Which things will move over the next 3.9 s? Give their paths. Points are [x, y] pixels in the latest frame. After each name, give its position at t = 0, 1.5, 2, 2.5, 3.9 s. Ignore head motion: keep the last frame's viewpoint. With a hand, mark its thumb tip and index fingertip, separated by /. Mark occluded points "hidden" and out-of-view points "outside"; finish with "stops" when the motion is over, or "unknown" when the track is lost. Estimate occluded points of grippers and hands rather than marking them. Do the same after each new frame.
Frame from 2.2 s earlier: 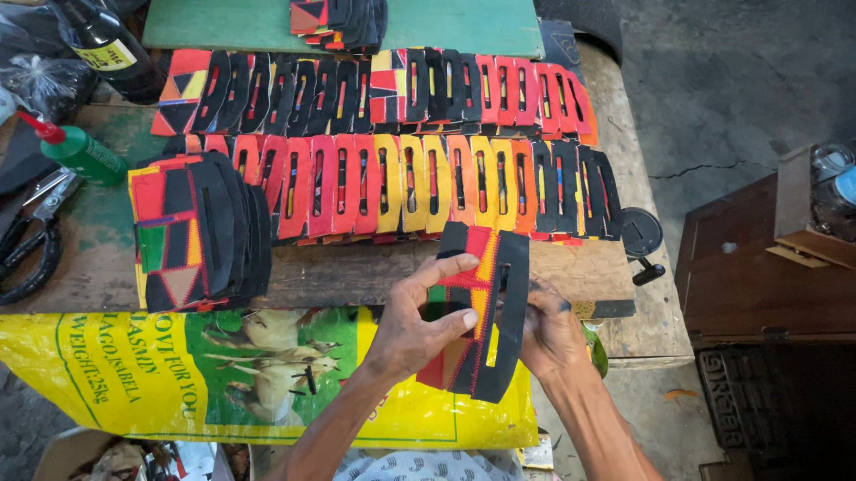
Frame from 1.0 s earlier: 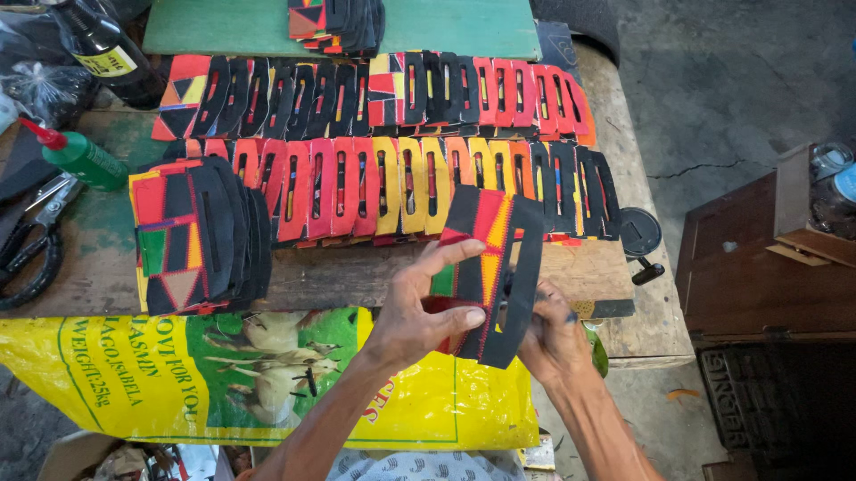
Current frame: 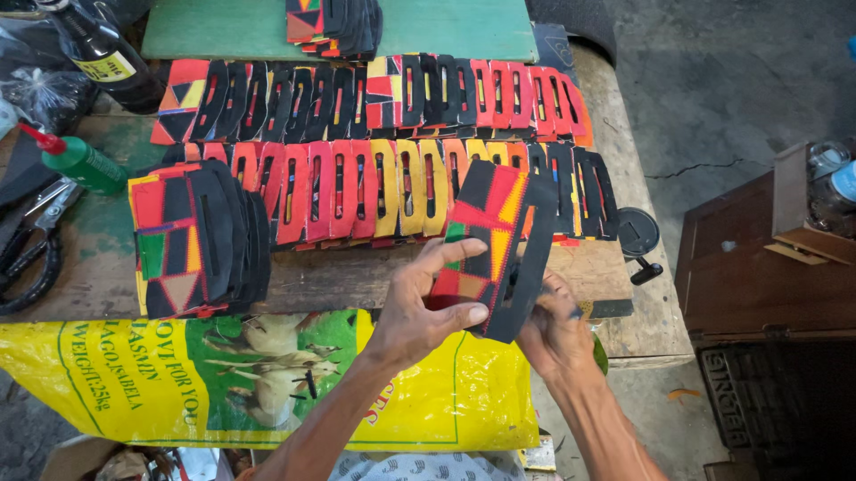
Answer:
patchwork leather purse panel with black slotted top: [495, 251] [502, 252] [509, 250] [528, 255] [583, 307]
left hand: [486, 315]/[485, 251] [484, 317]/[489, 249] [486, 306]/[485, 246] [490, 308]/[482, 253] [498, 315]/[512, 259]
right hand: [525, 291]/[513, 259] [533, 289]/[523, 264] [533, 311]/[515, 284] [536, 317]/[525, 284] [552, 306]/[547, 278]

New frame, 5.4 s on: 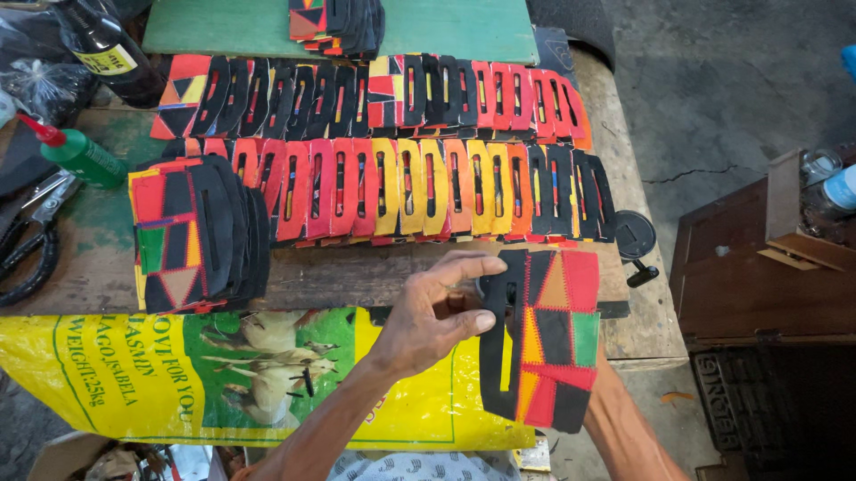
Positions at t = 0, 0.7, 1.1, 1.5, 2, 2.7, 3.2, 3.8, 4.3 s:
patchwork leather purse panel with black slotted top: [540, 338] [538, 334] [540, 339] [534, 342] [534, 327] [533, 311] [530, 295] [543, 292] [542, 285]
left hand: [489, 323]/[499, 274] [490, 318]/[499, 262] [490, 317]/[500, 264] [487, 316]/[498, 261] [484, 304]/[490, 258] [488, 317]/[494, 248] [486, 297]/[488, 240] [494, 330]/[498, 238] [496, 324]/[498, 229]
right hand: [515, 328]/[512, 316] [513, 327]/[506, 309] [524, 314]/[516, 296] [521, 314]/[514, 296] [521, 305]/[513, 286] [513, 304]/[508, 284] [509, 309]/[504, 280] stops

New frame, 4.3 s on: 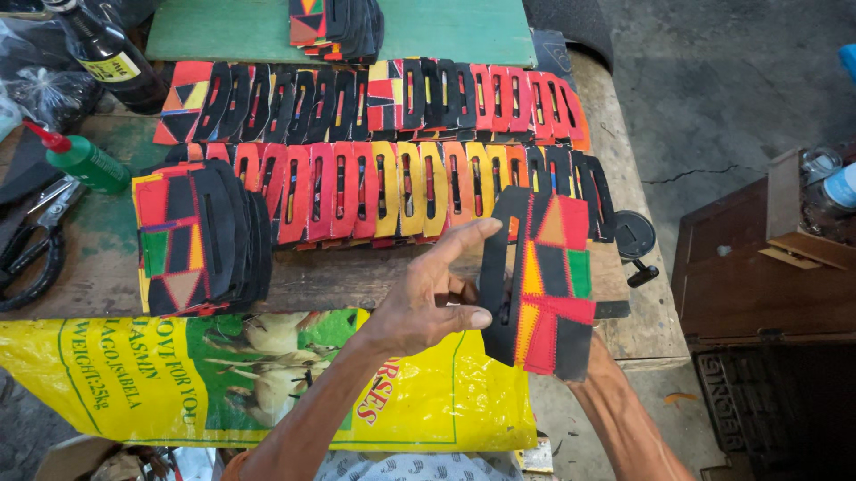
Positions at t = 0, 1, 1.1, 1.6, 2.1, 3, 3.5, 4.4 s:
patchwork leather purse panel with black slotted top: [538, 282] [545, 291] [543, 289] [539, 268] [560, 283] [562, 286] [573, 303] [589, 305]
left hand: [493, 320]/[494, 227] [496, 328]/[505, 230] [493, 325]/[501, 228] [499, 327]/[497, 250] [498, 337]/[518, 252] [493, 326]/[504, 243] [495, 297]/[494, 288] [490, 298]/[489, 287]
right hand: [503, 306]/[503, 277] [507, 292]/[507, 276] [507, 291]/[509, 274] [518, 300]/[525, 266] [518, 314]/[527, 275] [522, 304]/[533, 266] [524, 300]/[537, 267] [537, 307]/[542, 279]

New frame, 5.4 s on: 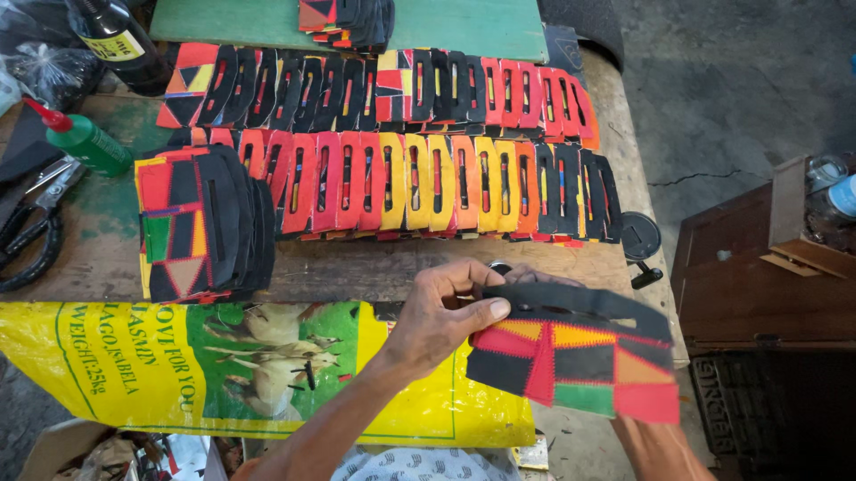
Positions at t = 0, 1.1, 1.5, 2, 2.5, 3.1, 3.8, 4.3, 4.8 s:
patchwork leather purse panel with black slotted top: [575, 350] [530, 365] [526, 356] [352, 55] [388, 17] [381, 73] [380, 78] [376, 89] [376, 89]
left hand: [503, 310]/[501, 296] [501, 321]/[514, 306] [490, 312]/[509, 304] [318, 40]/[337, 28] [382, 41]/[395, 12] [393, 135]/[401, 116] [384, 139]/[394, 126] [307, 98]/[313, 75] [194, 213]/[177, 150]
right hand: [521, 294]/[507, 272] [529, 340]/[511, 318] [539, 307]/[521, 296] [565, 270]/[562, 268] [559, 275]/[557, 274] [551, 272]/[550, 273] [553, 273]/[551, 274] [557, 269]/[555, 267] [518, 285]/[517, 266]

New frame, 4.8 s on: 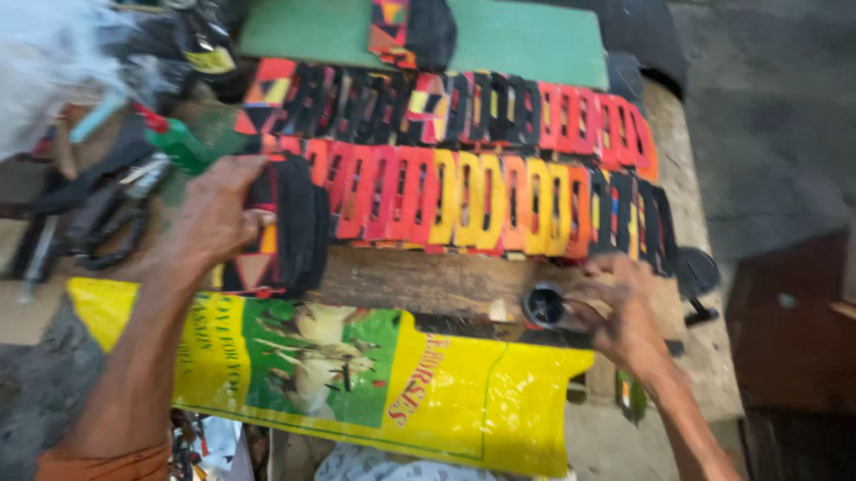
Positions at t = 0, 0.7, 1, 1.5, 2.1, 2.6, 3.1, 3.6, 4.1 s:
patchwork leather purse panel with black slotted top: [265, 227] [271, 215] [291, 208] [492, 328] [522, 338] [530, 341] [536, 342] [537, 337] [546, 316]
left hand: [267, 215]/[260, 157] [237, 184]/[219, 171] [261, 189]/[239, 148] [479, 334]/[481, 294] [523, 359]/[523, 301] [526, 367]/[529, 301] [532, 365]/[533, 301] [534, 362]/[536, 294] [527, 336]/[537, 272]
right hand: [570, 312]/[571, 293] [557, 306]/[544, 302] [559, 305]/[547, 296] [557, 313]/[561, 302] [567, 314]/[553, 298] [572, 325]/[556, 296] [582, 326]/[560, 290] [576, 338]/[561, 306] [578, 342]/[563, 320]

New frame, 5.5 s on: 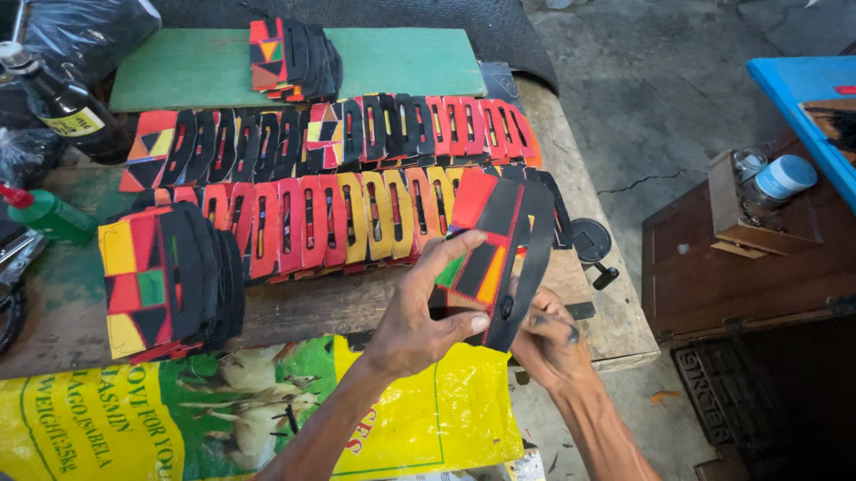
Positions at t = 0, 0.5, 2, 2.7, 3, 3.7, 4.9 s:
patchwork leather purse panel with black slotted top: [494, 258] [540, 256] [588, 305] [583, 329] [573, 334] [541, 345] [515, 335]
left hand: [487, 324]/[481, 240] [489, 313]/[491, 257] [494, 334]/[532, 258] [495, 302]/[514, 271] [485, 317]/[517, 273] [476, 298]/[495, 272] [465, 327]/[484, 266]
right hand: [527, 320]/[500, 290] [530, 328]/[495, 271] [526, 313]/[508, 272] [532, 316]/[541, 283] [526, 321]/[532, 291] [506, 319]/[508, 296] [489, 325]/[489, 313]

